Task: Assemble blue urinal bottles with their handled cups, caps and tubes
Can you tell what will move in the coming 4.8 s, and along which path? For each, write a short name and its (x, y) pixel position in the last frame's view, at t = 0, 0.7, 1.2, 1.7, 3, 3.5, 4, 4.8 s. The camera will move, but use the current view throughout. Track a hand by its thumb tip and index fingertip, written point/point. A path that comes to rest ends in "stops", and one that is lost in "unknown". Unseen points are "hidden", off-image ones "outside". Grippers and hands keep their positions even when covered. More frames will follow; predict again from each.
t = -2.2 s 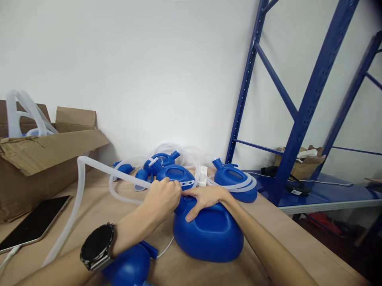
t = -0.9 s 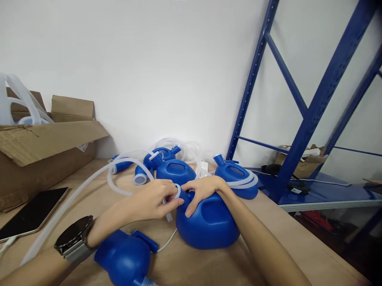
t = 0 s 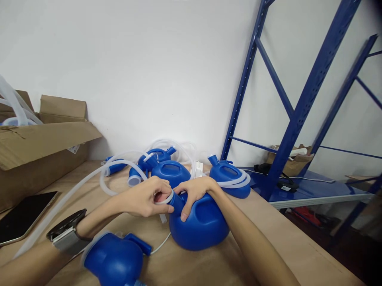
blue urinal bottle: (199, 222) (215, 212) (214, 213) (233, 209) (234, 205) stops
blue handled cup: (116, 259) (116, 259) (116, 259) (145, 200) (141, 202) (148, 196) (159, 193) (152, 208)
white plastic ring: (167, 198) (130, 208) (123, 214) stops
white plastic ring: (93, 245) (93, 245) (93, 245) (123, 193) hidden (136, 194) (151, 186) (139, 206)
translucent cap with tether: hidden hidden hidden (115, 194) hidden (124, 195) (125, 200) (127, 207)
left hand: (175, 208)/(154, 202) (127, 212)/(125, 214) unknown
right hand: (182, 224)/(174, 209) (197, 203)/(184, 178) (190, 212)/(181, 174) (220, 198)/(205, 182) (146, 211)/(142, 190) (150, 205)/(150, 182) (157, 202)/(162, 180) (153, 219)/(153, 193)

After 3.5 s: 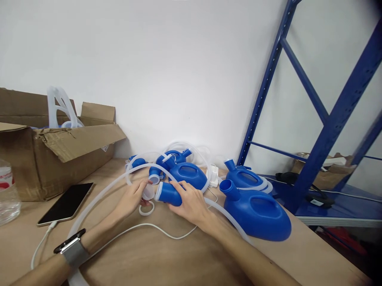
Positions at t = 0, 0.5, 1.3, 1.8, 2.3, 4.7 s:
blue handled cup: (171, 194) (181, 193) (175, 206) (175, 207) (179, 198) (154, 185)
white plastic ring: (159, 191) (172, 185) (164, 202) (144, 204) (145, 195) hidden
translucent cap with tether: (150, 191) (149, 196) (151, 205) (153, 213) stops
left hand: (146, 180)/(152, 183) (147, 190)/(149, 192) (169, 211)/(163, 216) (161, 205)/(145, 214) (149, 197)/(147, 195) unknown
right hand: (171, 203)/(170, 182) (177, 201)/(181, 181) (173, 217)/(172, 192) (175, 220)/(170, 195) (176, 206)/(178, 186) (155, 199)/(154, 173)

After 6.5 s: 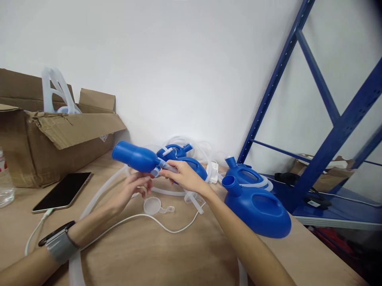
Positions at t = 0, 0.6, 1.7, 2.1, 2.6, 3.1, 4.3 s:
blue handled cup: (137, 156) (126, 158) (127, 168) (131, 170) (131, 174) (131, 178) (136, 184)
long translucent tube: (76, 270) (77, 276) (78, 276) (80, 276) (80, 276) (81, 276) (83, 281)
right hand: (159, 171)/(163, 175) (153, 185)/(156, 183) (153, 180)/(152, 173) (153, 181)/(156, 178) (154, 180)/(153, 173) (155, 181)/(155, 182) (159, 184)/(154, 178)

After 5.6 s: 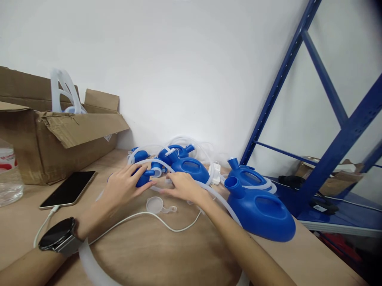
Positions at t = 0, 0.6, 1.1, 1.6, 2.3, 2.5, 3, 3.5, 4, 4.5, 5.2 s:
blue urinal bottle: (261, 213) (261, 213) (261, 213) (261, 213) (261, 213) (258, 215) (256, 218) (264, 231) (264, 239) (263, 237) (263, 233)
blue handled cup: (140, 176) (136, 170) (126, 167) (122, 170) (136, 179) (133, 179) (133, 177) (128, 179) stops
long translucent tube: (93, 269) (84, 257) stops
white plastic ring: hidden (136, 190) (136, 190) (139, 188) (231, 179) (229, 179) (226, 179) (222, 185) stops
translucent cap with tether: (155, 205) (157, 203) (164, 208) (166, 205) stops
left hand: (152, 179)/(148, 167) (139, 166)/(138, 159) (127, 159)/(127, 160) (122, 157)/(122, 160) (141, 170)/(138, 169) (140, 168)/(137, 169) (138, 166)/(135, 164) (134, 164)/(129, 163) (135, 164)/(131, 165) stops
right hand: (159, 191)/(164, 177) (161, 211)/(163, 205) (155, 201)/(149, 195) (139, 194)/(140, 193) (234, 179)/(230, 180) (228, 184)/(224, 180) (221, 188)/(218, 176) (226, 203)/(213, 186) (222, 200)/(213, 184) (221, 200)/(212, 188) (230, 199)/(219, 182)

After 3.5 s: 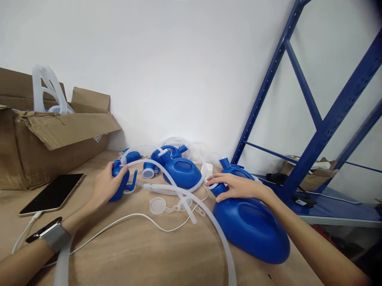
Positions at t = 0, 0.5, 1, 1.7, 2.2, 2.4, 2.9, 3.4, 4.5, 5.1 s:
blue urinal bottle: (250, 226) (250, 234) (249, 232) (249, 229) (249, 229) (250, 229) (248, 229) (248, 228) (242, 214) (242, 214)
blue handled cup: (119, 181) (120, 180) (120, 182) (121, 180) (122, 181) (122, 181) (123, 181) (124, 181) (121, 177) (142, 174)
left hand: (126, 165)/(121, 165) (127, 165)/(123, 167) (127, 166)/(123, 167) (128, 166)/(123, 168) (130, 168)/(125, 169) (130, 168)/(125, 168) (131, 169)/(126, 169) (131, 169)/(127, 170) (125, 162)/(112, 156) (136, 168)/(132, 169)
right hand: (216, 201)/(205, 186) (212, 199)/(204, 183) (212, 199)/(204, 187) (220, 197)/(210, 182) (220, 198)/(211, 182) (220, 198)/(210, 177) (215, 198)/(204, 180) (214, 197)/(206, 188) (130, 200)/(133, 199) (159, 169)/(160, 163)

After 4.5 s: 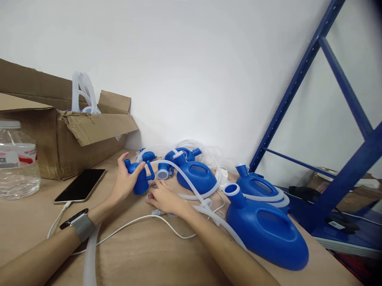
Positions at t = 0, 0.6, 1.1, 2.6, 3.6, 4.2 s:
blue handled cup: (139, 176) (159, 175) (157, 190) (165, 179) (165, 182) (164, 189)
white plastic ring: hidden (177, 171) hidden (181, 180) (184, 180) (183, 183)
translucent cap with tether: (175, 210) (175, 210) (175, 210) hidden (189, 187) (185, 185)
left hand: (144, 162)/(131, 155) (154, 168)/(150, 169) (163, 182)/(166, 176) (163, 183)/(162, 171) (160, 186)/(161, 172) (162, 200)/(167, 176)
right hand: (146, 200)/(148, 199) (177, 171)/(176, 165) unknown

